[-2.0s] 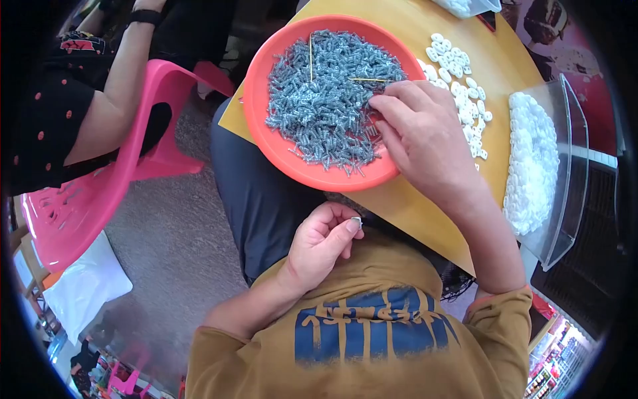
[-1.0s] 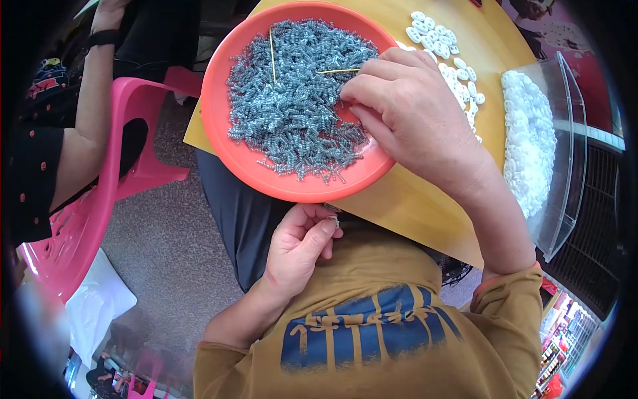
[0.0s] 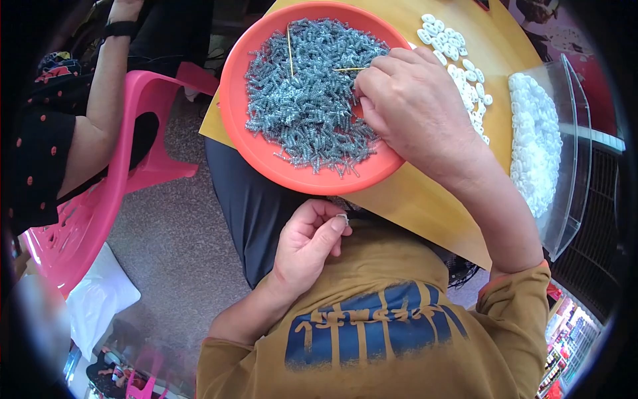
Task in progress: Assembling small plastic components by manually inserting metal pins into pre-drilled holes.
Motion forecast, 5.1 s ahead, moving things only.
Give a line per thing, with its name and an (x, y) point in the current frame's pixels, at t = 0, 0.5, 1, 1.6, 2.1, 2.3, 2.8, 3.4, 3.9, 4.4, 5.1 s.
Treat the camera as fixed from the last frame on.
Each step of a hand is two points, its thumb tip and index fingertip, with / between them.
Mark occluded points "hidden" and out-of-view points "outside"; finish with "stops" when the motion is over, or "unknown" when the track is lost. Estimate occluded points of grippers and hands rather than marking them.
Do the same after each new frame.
small white two-hole plastic insert: (344, 218) (342, 240) hidden hidden (365, 190) (369, 190) (367, 190) (366, 194) (368, 196) (365, 194) (375, 194)
small metal spring: hidden hidden (383, 178) (379, 183) (392, 184) (389, 189) (382, 189) (385, 192) (380, 199) (375, 197) (385, 196)
left hand: (340, 220)/(342, 215) (340, 244)/(341, 231) (339, 187)/(344, 157) (363, 191)/(362, 174) (355, 189)/(359, 158) (363, 192)/(354, 154) (355, 204)/(356, 170) (357, 202)/(358, 180) (358, 201)/(360, 181) (354, 197)/(355, 180) (367, 204)/(370, 186)
right hand: (377, 94)/(381, 94) (383, 98)/(386, 93) (398, 184)/(407, 140) (397, 196)/(389, 165) (409, 182)/(400, 183) (407, 185)/(399, 188) (396, 186)/(387, 187) (405, 194)/(393, 192) (396, 199)/(390, 198) (394, 198)/(388, 193) (400, 206)/(395, 201)

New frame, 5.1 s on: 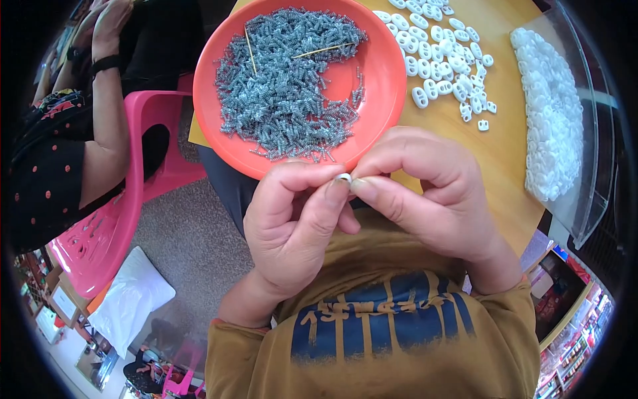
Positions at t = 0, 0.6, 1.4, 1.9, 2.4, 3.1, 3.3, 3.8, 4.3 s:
small white two-hole plastic insert: (343, 181) (359, 184) (361, 181) (396, 190) (397, 205) (399, 204) (400, 206) (430, 159) (399, 152)
small metal spring: (351, 183) (367, 185) (375, 180) (406, 191) (407, 204) (408, 203) (410, 206) (442, 159) (411, 151)
white oval two-hole plastic shell: (431, 89) (431, 89) (431, 89) (431, 89) (431, 89) (452, 89) (459, 103) (481, 160) (447, 157)
left hand: (336, 192)/(336, 173) (351, 196)/(352, 173) (354, 189)/(357, 169) (385, 194)/(390, 177) (387, 207)/(393, 193) (391, 206)/(395, 192) (391, 209)/(396, 194) (417, 161)/(419, 136) (380, 154)/(380, 128)
right hand: (369, 192)/(364, 187) (380, 192)/(376, 189) (389, 186)/(388, 181) (496, 173)/(503, 151) (479, 97)/(481, 89) (436, 106)/(440, 107) (443, 99)/(449, 106) (459, 161)/(443, 154) (431, 172)/(422, 159)

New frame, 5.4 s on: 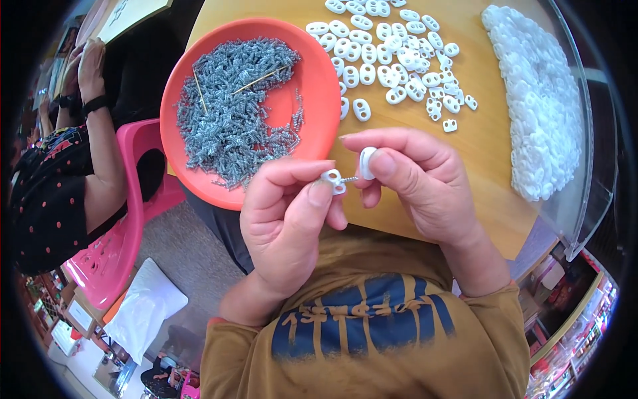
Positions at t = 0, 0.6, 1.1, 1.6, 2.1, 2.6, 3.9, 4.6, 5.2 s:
small white two-hole plastic insert: (333, 182) (341, 180) (344, 182) (349, 182) (347, 182) (351, 191) (350, 198) (349, 199) (359, 216)
white oval two-hole plastic shell: (367, 163) (368, 172) (368, 170) (360, 179) (359, 176) (358, 177) (352, 184) (347, 188) (362, 207)
left hand: (317, 188)/(320, 166) (330, 183)/(331, 164) (334, 187)/(334, 165) (339, 188)/(341, 167) (334, 194)/(333, 168) (340, 200)/(335, 161) (333, 212)/(328, 162) (334, 208)/(325, 173) (351, 230)/(339, 193)
right hand: (381, 160)/(350, 146) (380, 170)/(353, 150) (373, 175)/(365, 147) (366, 184)/(365, 160) (370, 186)/(359, 161) (379, 186)/(355, 162) (363, 209)/(342, 162) (360, 214)/(333, 167) (372, 235)/(348, 190)

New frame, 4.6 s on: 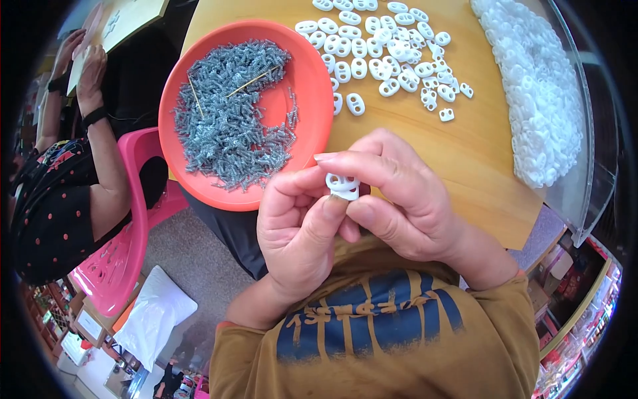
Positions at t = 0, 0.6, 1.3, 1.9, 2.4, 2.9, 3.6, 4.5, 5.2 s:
small white two-hole plastic insert: (345, 193) (356, 209) (368, 204) (357, 180) (366, 149) hidden hidden hidden hidden
white oval two-hole plastic shell: (342, 183) (358, 200) (368, 194) (357, 177) (366, 144) hidden hidden hidden hidden
small white two-hole plastic insert: hidden hidden hidden hidden hidden hidden hidden (368, 183) (365, 262)
left hand: (331, 203)/(320, 169) (349, 225)/(335, 187) (357, 216)/(345, 182) (345, 193)/(338, 166) (349, 152)/(343, 138) unknown
right hand: (356, 207)/(325, 161) (369, 227)/(342, 183) (397, 214)/(351, 174) (376, 187)/(351, 156) (378, 175)/(384, 134) (358, 200)/(350, 179) (340, 231)/(330, 217) (345, 225)/(336, 208) (320, 93)/(306, 85)

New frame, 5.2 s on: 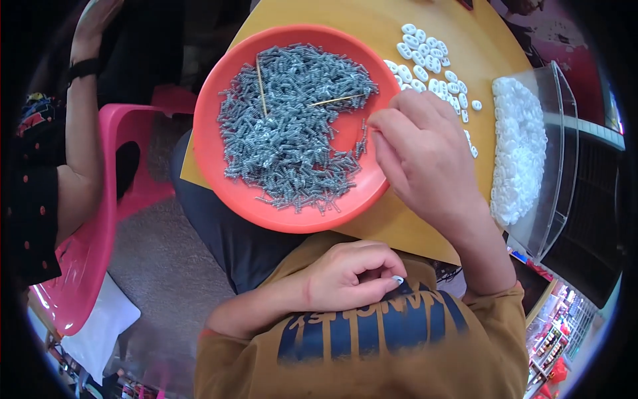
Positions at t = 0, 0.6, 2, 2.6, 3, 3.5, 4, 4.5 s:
small white two-hole plastic insert: (398, 280) (389, 269) hidden hidden (428, 221) (423, 215) (420, 213) (419, 220)
small metal spring: hidden hidden (429, 237) (435, 222) (436, 217) stops
left hand: (393, 284)/(397, 276) (385, 274)/(389, 267) (409, 238)/(417, 229) (422, 225)/(427, 218) (425, 225)/(422, 195) (417, 224)/(418, 197) (411, 225)/(419, 203) (410, 222)/(421, 210)
right hand: (391, 135)/(386, 125) (376, 123)/(375, 117) (436, 238)/(445, 220) (453, 227)/(435, 225) (446, 215)/(438, 214) (453, 215)/(445, 217) (448, 214)/(439, 213) (448, 215)/(439, 215)

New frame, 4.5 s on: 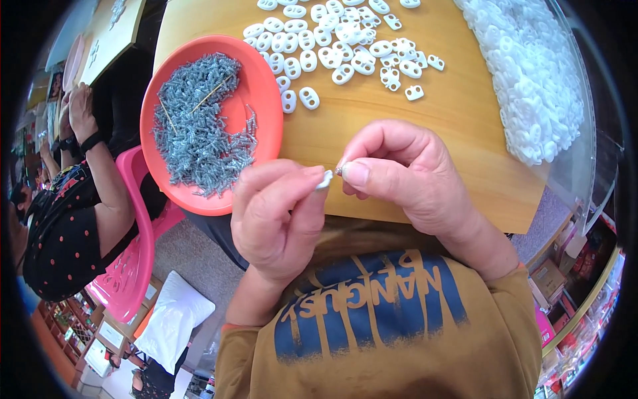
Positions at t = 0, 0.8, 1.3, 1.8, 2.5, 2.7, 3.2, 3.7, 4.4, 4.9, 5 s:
small white two-hole plastic insert: (324, 181) (327, 181) (329, 182) (335, 187) (325, 184) (325, 185) (316, 187) (330, 190) (326, 200) (309, 201) (315, 198)
small metal spring: (340, 171) (339, 181) (337, 185) (343, 189) (333, 183) (333, 185) (326, 189) (342, 189) (339, 199) (325, 201) (333, 198)
white oval two-hole plastic shell: (309, 98) (309, 98) (309, 98) (309, 98) (309, 98) (309, 98) (309, 98) (307, 103) (333, 143) (356, 176) (352, 183)
left hand: (320, 184)/(311, 167) (318, 183)/(321, 168) (324, 190)/(324, 173) (327, 195)/(328, 178) (316, 190)/(315, 176) (315, 192)/(315, 180) (307, 188)/(305, 180) (320, 192)/(320, 181) (316, 200)/(317, 191) (293, 202)/(295, 187) (299, 199)/(299, 184)
right hand: (355, 166)/(346, 168) (352, 184)/(350, 183) (352, 188)/(359, 187) (350, 188)/(360, 191) (346, 179)/(349, 176) (344, 183)/(347, 183) (340, 192)/(341, 184) (330, 114)/(332, 104) (335, 138)/(317, 124) (373, 169)/(344, 151) (371, 172)/(342, 156)

